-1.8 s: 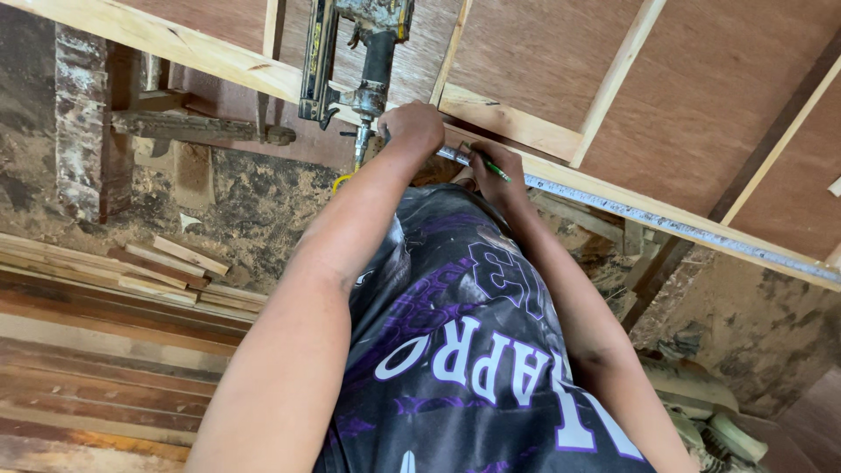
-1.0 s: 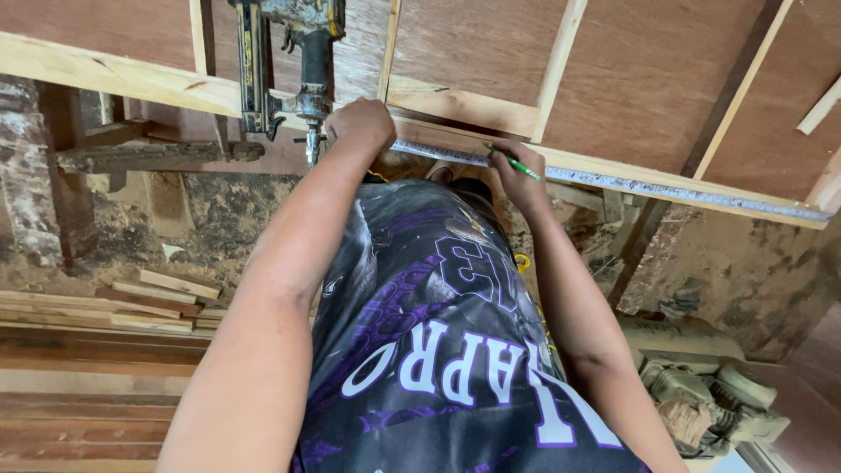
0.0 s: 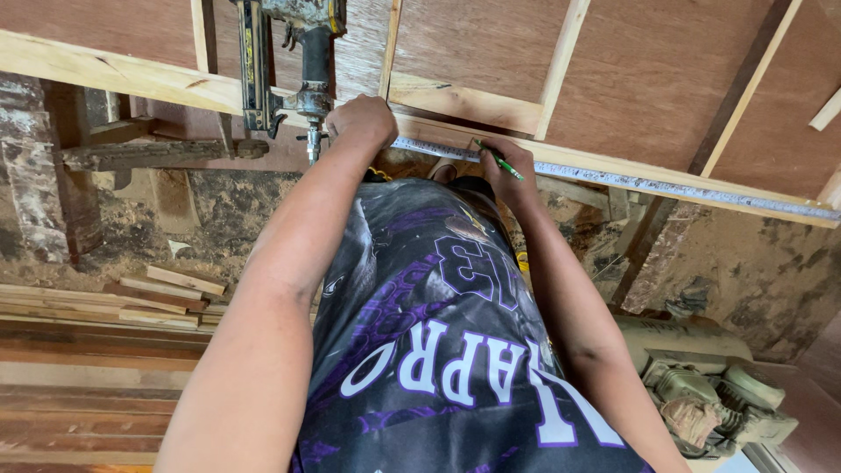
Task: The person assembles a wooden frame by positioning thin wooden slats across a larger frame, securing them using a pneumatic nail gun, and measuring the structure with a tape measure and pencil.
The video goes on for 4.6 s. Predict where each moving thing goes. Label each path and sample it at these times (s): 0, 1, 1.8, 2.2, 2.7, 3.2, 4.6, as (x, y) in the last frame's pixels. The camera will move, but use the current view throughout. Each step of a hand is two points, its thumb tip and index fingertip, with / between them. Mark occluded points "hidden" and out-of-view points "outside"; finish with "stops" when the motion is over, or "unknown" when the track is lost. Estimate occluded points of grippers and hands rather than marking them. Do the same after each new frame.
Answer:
blue and black tape measure: (578, 173) (575, 173) (568, 175) (559, 172) (574, 177) (566, 207) (488, 192)
green pencil: (505, 166) (500, 164) (458, 161) (442, 159) (492, 161) (583, 220) (454, 223)
left hand: (378, 137)/(372, 123) (378, 134)/(372, 120) (377, 130)/(370, 118) (378, 128)/(372, 116) (381, 130)/(378, 123) (394, 192)/(376, 186) (426, 254)/(430, 244)
right hand: (483, 153)/(483, 142) (481, 154)/(478, 146) (437, 154)/(434, 143) (425, 152)/(420, 141) (477, 153)/(471, 146) (588, 199)/(582, 209) (442, 224)/(449, 228)

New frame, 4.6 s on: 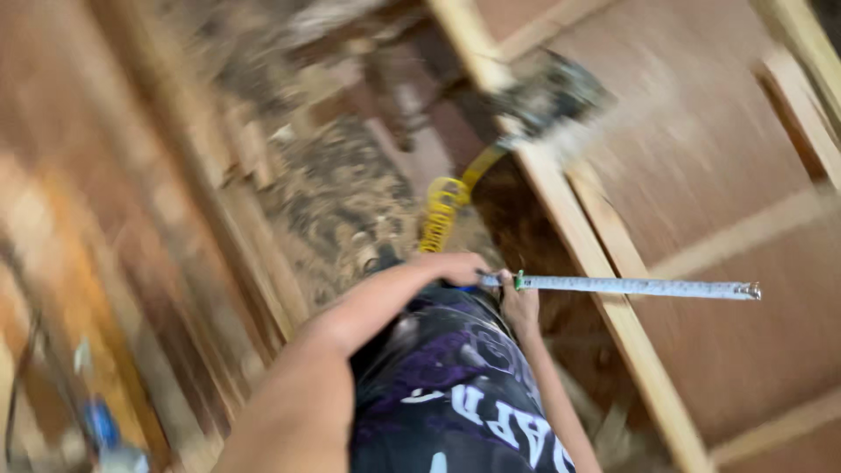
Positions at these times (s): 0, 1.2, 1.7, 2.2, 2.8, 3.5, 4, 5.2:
blue and black tape measure: (565, 284) (195, 137) (127, 27) outside outside outside outside outside
green pencil: (519, 281) (243, 109) outside outside outside outside outside outside
left hand: (477, 281)/(483, 280) (256, 163)/(240, 155) (185, 54)/(178, 60) outside outside outside outside outside
right hand: (512, 272)/(509, 283) (234, 123)/(239, 119) (209, 6)/(219, 13) outside outside outside outside outside

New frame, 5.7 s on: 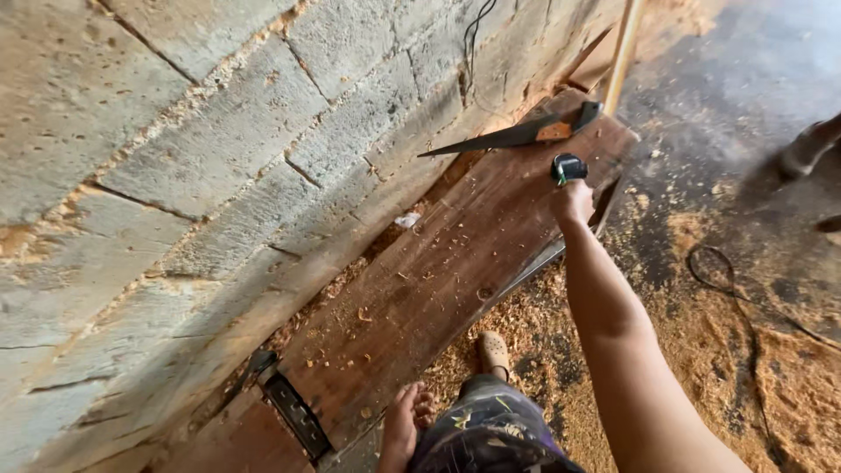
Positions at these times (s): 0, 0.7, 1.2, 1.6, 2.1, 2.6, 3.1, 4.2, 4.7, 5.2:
blue and black tape measure: (569, 168) (603, 187) hidden hidden hidden hidden hidden hidden hidden hidden
green pencil: (561, 176) (448, 332) (337, 449) outside outside outside outside outside outside outside
left hand: (412, 383)/(422, 383) (443, 351)/(451, 350) (352, 454)/(363, 452) outside outside outside outside outside outside outside
right hand: (555, 193)/(562, 193) (434, 339)/(431, 350) (335, 417)/(347, 425) outside outside outside outside outside outside outside

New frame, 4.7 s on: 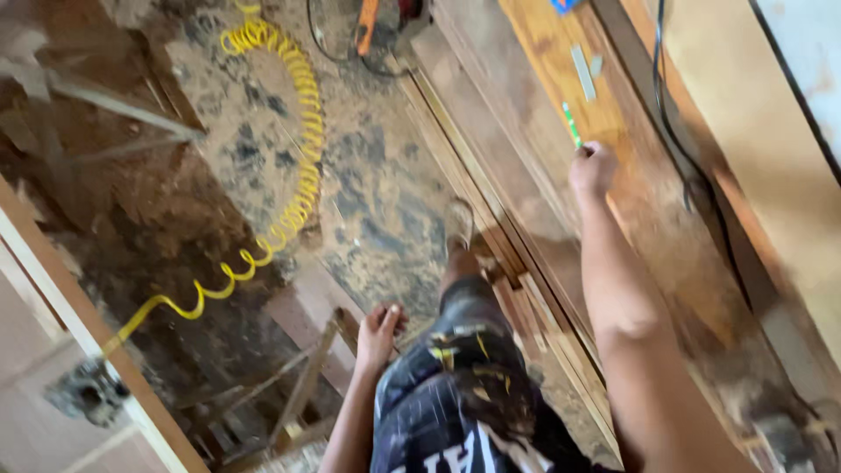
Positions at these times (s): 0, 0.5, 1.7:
green pencil: (573, 127) (581, 66) (527, 92)
left hand: (395, 310)/(403, 314) (385, 253)/(392, 258) (374, 257)/(380, 262)
right hand: (581, 145)/(582, 147) (591, 89)/(599, 81) (523, 110)/(533, 94)

